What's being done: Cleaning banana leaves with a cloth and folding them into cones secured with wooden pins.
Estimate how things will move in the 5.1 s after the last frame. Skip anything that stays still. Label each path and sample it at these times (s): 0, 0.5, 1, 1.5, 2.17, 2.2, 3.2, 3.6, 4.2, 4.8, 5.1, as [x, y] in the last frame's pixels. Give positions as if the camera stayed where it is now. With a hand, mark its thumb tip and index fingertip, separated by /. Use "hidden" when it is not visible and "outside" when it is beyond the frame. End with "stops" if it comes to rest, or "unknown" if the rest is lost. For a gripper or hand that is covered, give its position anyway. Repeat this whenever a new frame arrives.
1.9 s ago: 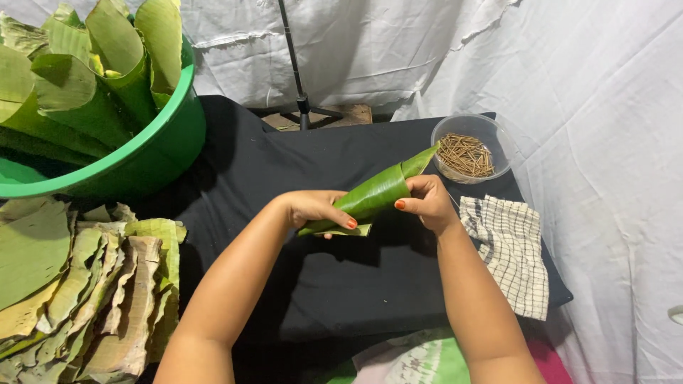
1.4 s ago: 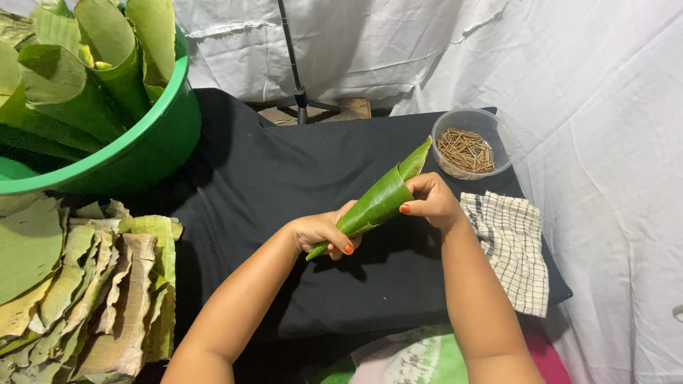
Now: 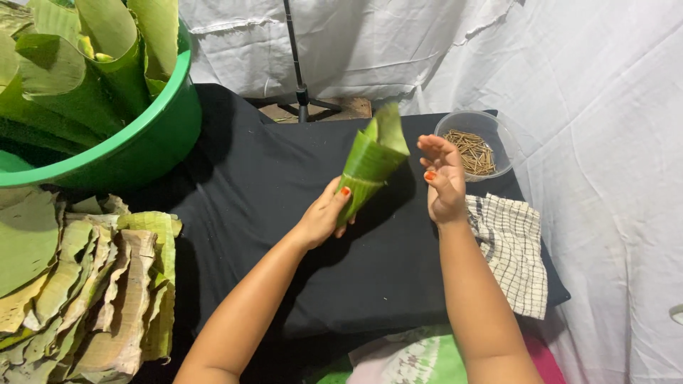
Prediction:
rolled banana leaf cone: [370, 162] [382, 139] [376, 139] [368, 148] [353, 176] [353, 176] [354, 184] [356, 185] [362, 150] [386, 160] [384, 159]
left hand: [348, 191]/[356, 179] [372, 175]/[380, 161] [378, 177]/[380, 159] [330, 159]/[305, 139] [365, 185]/[349, 186] [366, 185]/[352, 186] [367, 196]/[367, 187] [369, 198]/[370, 186] [370, 158]/[363, 148] [394, 168]/[389, 167] [392, 166]/[389, 164]
right hand: [427, 176]/[428, 140] [393, 186]/[407, 137] [386, 193]/[401, 140] [397, 199]/[395, 148] [395, 213]/[377, 173] [395, 213]/[376, 173] [394, 199]/[393, 185] [396, 200]/[395, 188] [470, 184]/[468, 180] [456, 193]/[461, 193] [453, 192]/[457, 194]

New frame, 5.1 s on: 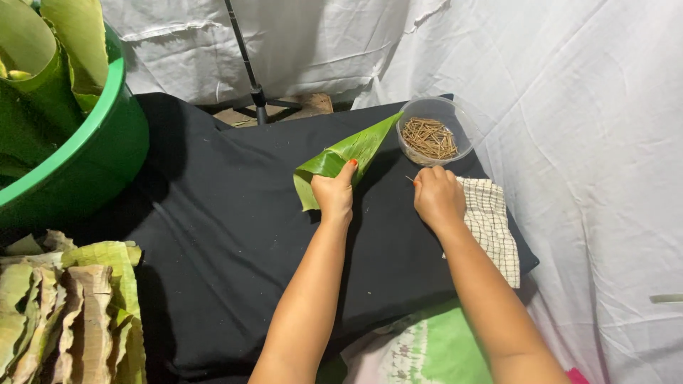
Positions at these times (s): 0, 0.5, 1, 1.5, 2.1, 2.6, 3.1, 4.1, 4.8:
rolled banana leaf cone: [344, 156] [346, 156] [343, 149] [343, 148] [346, 148] [350, 146] [351, 144] [355, 146] [361, 144]
thin wooden pin: [411, 180] [388, 151] [387, 150] [376, 153] [377, 153] [378, 153] [372, 154] [376, 157] [381, 158]
left hand: [353, 162]/[349, 161] [357, 164]/[353, 163] [353, 149]/[347, 149] [355, 151]/[349, 151] [359, 152]/[355, 149] [364, 154]/[361, 151] [356, 150]/[352, 145] [362, 154]/[361, 149] [368, 154]/[366, 147]
right hand: [416, 182]/[420, 183] [395, 152]/[391, 143] [397, 153]/[395, 149] [385, 159]/[381, 153] [386, 158]/[383, 154] [386, 156]/[383, 152] [382, 159]/[378, 152] [383, 159]/[380, 155] [389, 154]/[402, 149]

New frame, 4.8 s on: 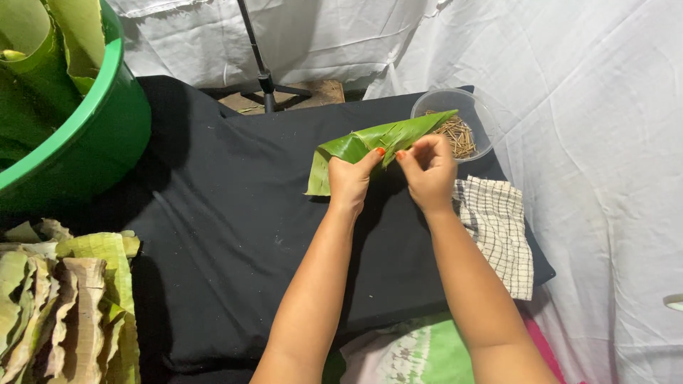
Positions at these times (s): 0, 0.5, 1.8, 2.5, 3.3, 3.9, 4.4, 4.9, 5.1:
rolled banana leaf cone: [374, 141] [377, 147] [412, 103] [390, 130] outside outside outside outside outside
thin wooden pin: [394, 156] [401, 163] [395, 130] [379, 147] hidden hidden hidden hidden hidden
left hand: [380, 151]/[379, 144] [378, 151]/[370, 137] [396, 163]/[389, 133] [351, 155]/[374, 168] [80, 24]/[156, 39] [31, 55]/[93, 74] [78, 75]/[96, 89] [110, 88]/[116, 90] [106, 79]/[118, 85]
right hand: [402, 152]/[416, 148] [440, 133]/[468, 113] [422, 149]/[430, 128] [468, 115]/[425, 91] outside outside [101, 27]/outside [130, 32]/outside [131, 32]/outside

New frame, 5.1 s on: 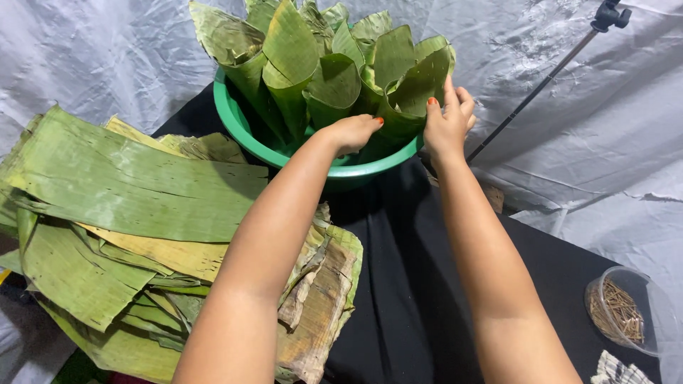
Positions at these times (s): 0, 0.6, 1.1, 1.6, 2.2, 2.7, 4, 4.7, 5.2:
rolled banana leaf cone: [409, 98] [407, 105] [414, 128] stops
flat green banana leaf sheet: [133, 183] [133, 183] [133, 183] [133, 183] [133, 183] [138, 203] [313, 272] [527, 344] [533, 356]
left hand: [381, 120]/[377, 123] [372, 109]/[368, 121] [356, 124]/[361, 110] [334, 112]/[344, 88] [190, 139]/[199, 116] [120, 192]/[103, 193] [218, 227]/[205, 229] [413, 294]/[403, 284] [415, 311]/[408, 293]
right hand: [431, 103]/[448, 75] [438, 104]/[458, 81] [448, 114]/[458, 98] [462, 124]/[476, 104] [380, 161]/[385, 137] [282, 224]/[282, 202] [409, 283]/[405, 251] [574, 378]/[583, 343] outside/[624, 383]

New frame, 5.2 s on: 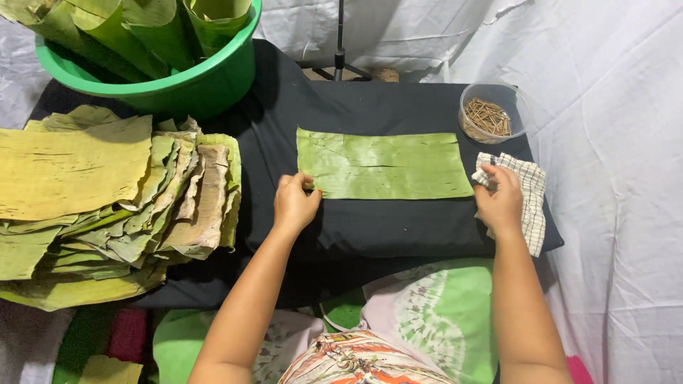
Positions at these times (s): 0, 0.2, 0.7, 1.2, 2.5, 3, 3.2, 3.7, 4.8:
white checkered cloth: [521, 199] [508, 195] [533, 187] [400, 177] [379, 165] [434, 159] [441, 157] [390, 172] [388, 170]
left hand: [318, 191]/[309, 180] [312, 183]/[298, 166] [320, 179]/[319, 170] [327, 183]/[326, 171] [322, 182]/[326, 178] stops
right hand: [480, 187]/[483, 168] [496, 188]/[505, 174] [531, 178]/[542, 171] [395, 173]/[398, 160] [356, 174]/[358, 150] [415, 159]/[416, 138] [442, 148]/[440, 140] [366, 176]/[367, 151] [367, 171]/[370, 145]

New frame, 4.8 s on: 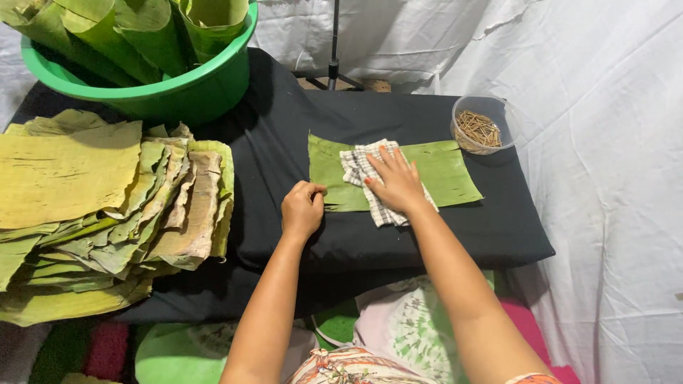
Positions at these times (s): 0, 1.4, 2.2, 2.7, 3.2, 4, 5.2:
white checkered cloth: [385, 180] [431, 175] [398, 184] [398, 186] [395, 179] [308, 164] [310, 164]
left hand: [318, 191]/[323, 189] [317, 188]/[322, 186] [320, 191]/[324, 189] [319, 191]/[323, 188] [442, 212]/[436, 178] [330, 162]/[327, 156] [329, 168]/[322, 163]
right hand: [365, 180]/[368, 154] [408, 172]/[409, 152] [408, 164]/[412, 150] [473, 186]/[478, 174] [471, 192]/[474, 180] stops

